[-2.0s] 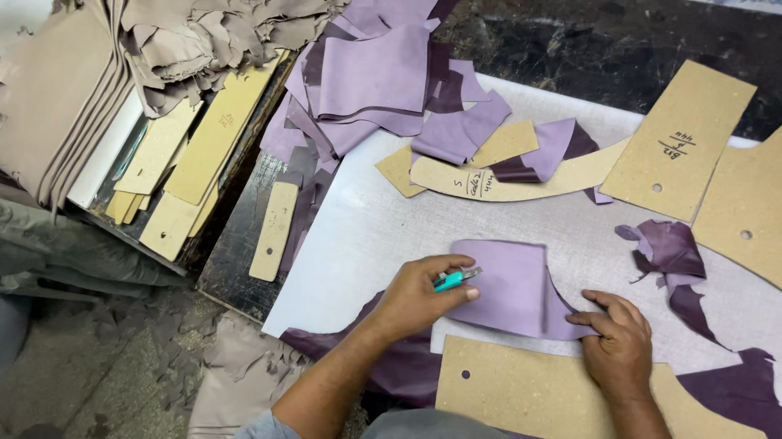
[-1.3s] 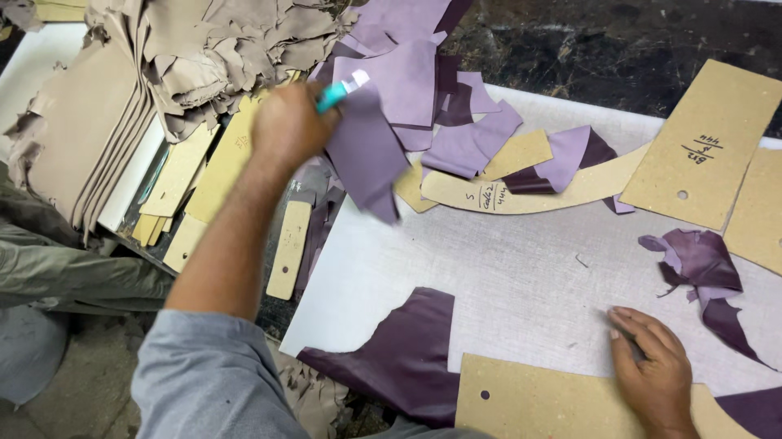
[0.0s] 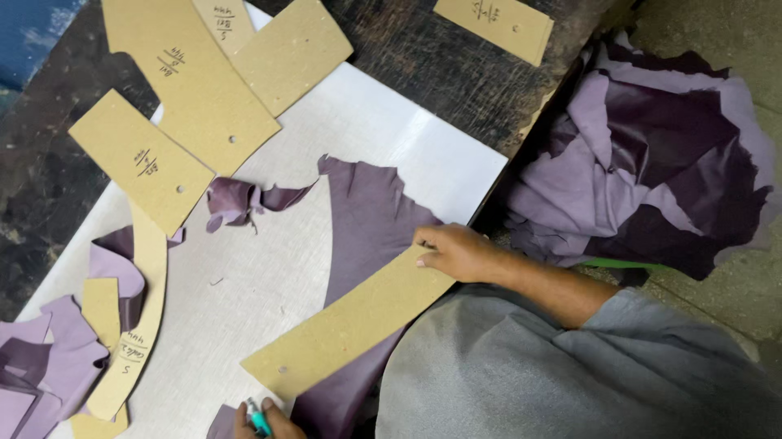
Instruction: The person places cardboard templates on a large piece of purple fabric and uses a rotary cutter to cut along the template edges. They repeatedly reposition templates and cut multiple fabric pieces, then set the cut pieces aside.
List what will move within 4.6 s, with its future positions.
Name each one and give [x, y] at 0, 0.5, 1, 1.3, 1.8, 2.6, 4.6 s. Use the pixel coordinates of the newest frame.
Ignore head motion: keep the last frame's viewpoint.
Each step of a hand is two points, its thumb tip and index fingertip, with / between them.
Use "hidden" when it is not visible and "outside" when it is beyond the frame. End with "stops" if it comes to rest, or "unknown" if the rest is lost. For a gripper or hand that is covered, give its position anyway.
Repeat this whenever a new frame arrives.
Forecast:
teal-handled cutter knife: [258, 418] [280, 343] [304, 265] [314, 203] [239, 197] [240, 160] outside
wide curved cardboard template: [348, 323] outside hidden hidden hidden hidden hidden
small crumpled purple leather scrap: [240, 201] [240, 201] [240, 201] [240, 201] [215, 201] [256, 150] hidden
large dark purple leather piece: [364, 250] [364, 250] [364, 250] [364, 250] [364, 250] [364, 250] [301, 267]
right hand: [424, 264]/[427, 252] outside [459, 39]/[459, 18] [334, 171]/[332, 151] [328, 176]/[329, 159] [321, 175]/[320, 156] [290, 171]/[274, 112]

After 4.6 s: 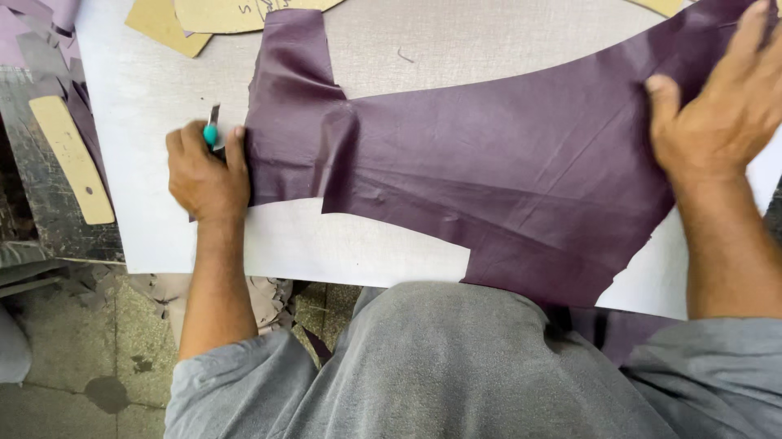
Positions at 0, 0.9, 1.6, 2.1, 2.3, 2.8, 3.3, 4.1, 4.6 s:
teal-handled cutter knife: [211, 129] [186, 127] [191, 125] [192, 125] [190, 132] [213, 159] [220, 175] [216, 177] [180, 161]
large dark purple leather piece: [489, 165] [455, 158] [439, 150] [451, 159] [470, 166] [458, 159] [463, 165] [473, 181] [470, 168]
left hand: [239, 110]/[204, 106] [183, 114]/[172, 104] [179, 118]/[171, 103] [184, 125]/[174, 107] [179, 131]/[179, 113] [214, 156]/[203, 143] [228, 162]/[212, 150] [222, 168]/[210, 158] [212, 148]/[180, 153]
right hand: [624, 86]/[737, 15] [322, 201]/[332, 122] [294, 34]/outside [286, 147]/[287, 72] [349, 211]/[367, 145] [600, 271]/[698, 283] [519, 303]/[534, 285] [517, 363]/[530, 347] [544, 326]/[537, 322]

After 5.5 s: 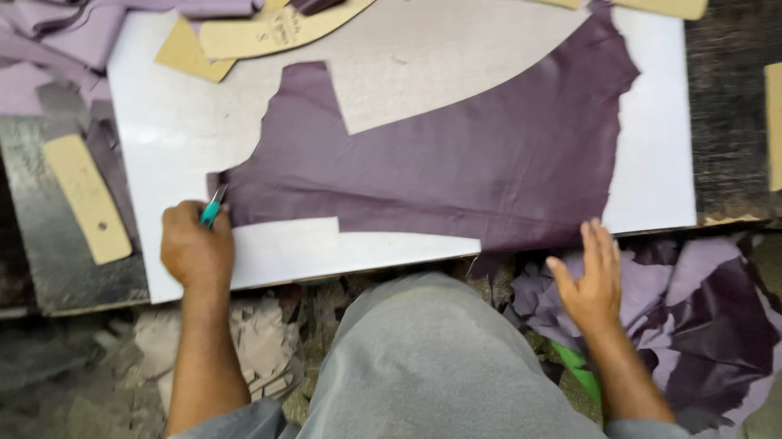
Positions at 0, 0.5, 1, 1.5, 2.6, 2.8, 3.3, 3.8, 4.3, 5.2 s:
teal-handled cutter knife: [213, 209] [290, 215] [391, 215] [340, 192] [347, 174] [352, 171] [335, 179] [338, 229] [377, 253] [339, 253]
long straight cardboard template marked S Bx1 444: hidden hidden hidden hidden outside outside outside [472, 114] [499, 114] [479, 124]
left hand: [224, 200]/[200, 203] [279, 207]/[268, 191] [375, 199]/[368, 177] [337, 167]/[325, 152] [334, 130]/[321, 120] [333, 124]/[319, 114] [327, 162]/[315, 148] [331, 211]/[314, 201] [365, 232]/[357, 223] [335, 233]/[331, 227]
right hand: [545, 256]/[584, 218] [341, 271]/[328, 210] [533, 118]/[566, 63] [561, 101]/[594, 54] outside outside outside [528, 92]/[508, 89] [586, 119]/[597, 97] [594, 123]/[592, 105]

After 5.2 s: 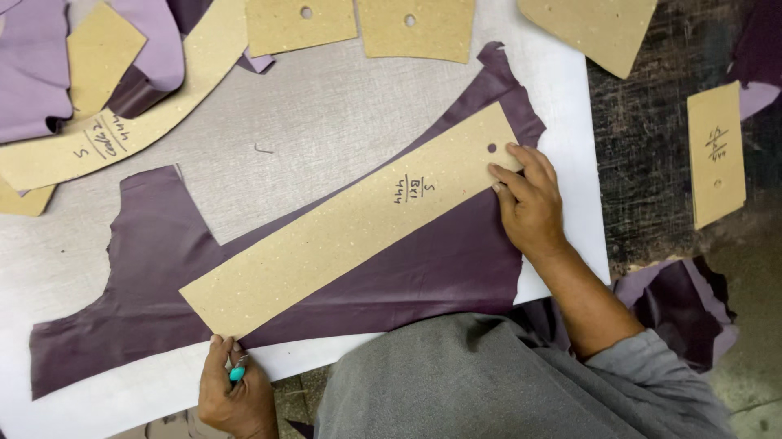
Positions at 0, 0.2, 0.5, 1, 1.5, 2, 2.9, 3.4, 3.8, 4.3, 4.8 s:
teal-handled cutter knife: [237, 370] [238, 366] [233, 348] [218, 356] [217, 355] [233, 354] [207, 344] [174, 351] [172, 361] [190, 357] [148, 392]
long straight cardboard template marked S Bx1 444: [360, 219] [360, 217] [370, 208] [306, 279] [362, 215] [367, 206] [355, 216] [325, 272] [331, 271] [353, 260] [382, 279]
left hand: [230, 346]/[224, 341] [236, 341]/[227, 337] [237, 333]/[228, 337] [245, 331]/[229, 318] [228, 331]/[208, 324] [247, 336]/[230, 333] [226, 331]/[218, 316] [176, 345]/[144, 322] [171, 353]/[153, 337] [195, 349]/[183, 330] [191, 367]/[176, 352]
right hand: [496, 186]/[490, 168] [494, 186]/[486, 169] [494, 186]/[491, 169] [394, 425]/[368, 407] [490, 209]/[496, 196] [480, 172]/[485, 158] [464, 164]/[475, 137] [455, 276]/[466, 259] [449, 275]/[456, 264] [470, 267]/[482, 253] [530, 275]/[537, 257]

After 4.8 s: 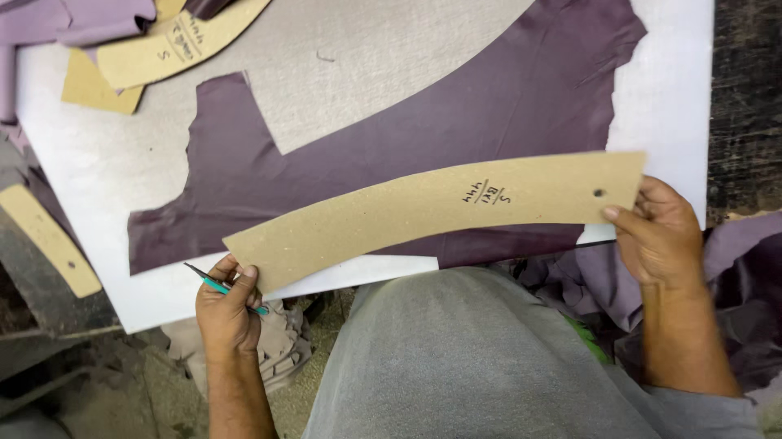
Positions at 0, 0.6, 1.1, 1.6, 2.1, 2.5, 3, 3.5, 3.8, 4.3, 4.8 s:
teal-handled cutter knife: [217, 285] [248, 355] [232, 336] [227, 282] [243, 217] [239, 220] [232, 217] [238, 225] [233, 234] [239, 231] [245, 226]
long straight cardboard template marked S Bx1 444: [437, 202] [468, 289] [458, 274] [444, 202] [439, 183] [435, 179] [420, 176] [422, 175] [411, 184] [418, 179] [416, 172]
left hand: [253, 270]/[241, 256] [272, 326]/[257, 315] [263, 309]/[246, 300] [256, 259]/[246, 254] [254, 212]/[236, 204] [258, 212]/[238, 194] [252, 212]/[233, 193] [256, 216]/[244, 193] [259, 227]/[238, 202] [265, 225]/[243, 199] [267, 214]/[242, 187]
right hand: [606, 210]/[617, 188] [624, 258]/[635, 258] [631, 241]/[645, 244] [610, 185]/[614, 187] [600, 179]/[609, 181] [586, 177]/[580, 179] [571, 171]/[571, 167] [569, 187]/[580, 165] [574, 195]/[589, 171] [585, 194]/[594, 176] [581, 165]/[580, 152]

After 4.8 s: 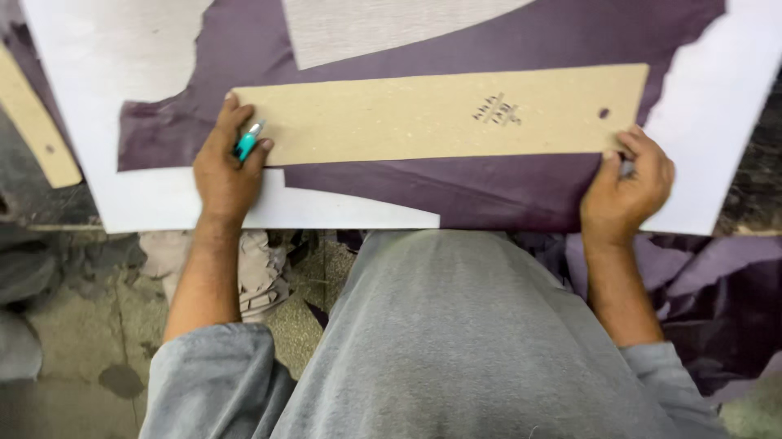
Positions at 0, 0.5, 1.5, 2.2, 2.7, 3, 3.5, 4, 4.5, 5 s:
teal-handled cutter knife: [248, 141] [248, 142] [244, 146] [259, 137] [265, 133] [266, 133] [269, 131] [259, 139] [246, 144] [247, 144]
long straight cardboard template marked S Bx1 444: [442, 117] [436, 109] [442, 123] [441, 120] [396, 145] [441, 131] [420, 139] [432, 129] [429, 132] [437, 133]
left hand: [274, 134]/[252, 97] [272, 137]/[250, 101] [274, 145]/[234, 89] [290, 161]/[251, 95] [295, 154]/[258, 88] [300, 153]/[266, 84] [304, 149]/[265, 82] [291, 154]/[251, 94] [280, 162]/[241, 101] [281, 162]/[240, 103]
right hand: [614, 143]/[619, 128] [611, 134]/[626, 117] [590, 168]/[605, 161] [584, 191]/[603, 193] [561, 327]/[541, 325] [603, 267]/[598, 270] [604, 312]/[582, 314] [616, 294]/[594, 289] [595, 243]/[619, 234] [597, 183]/[609, 162]

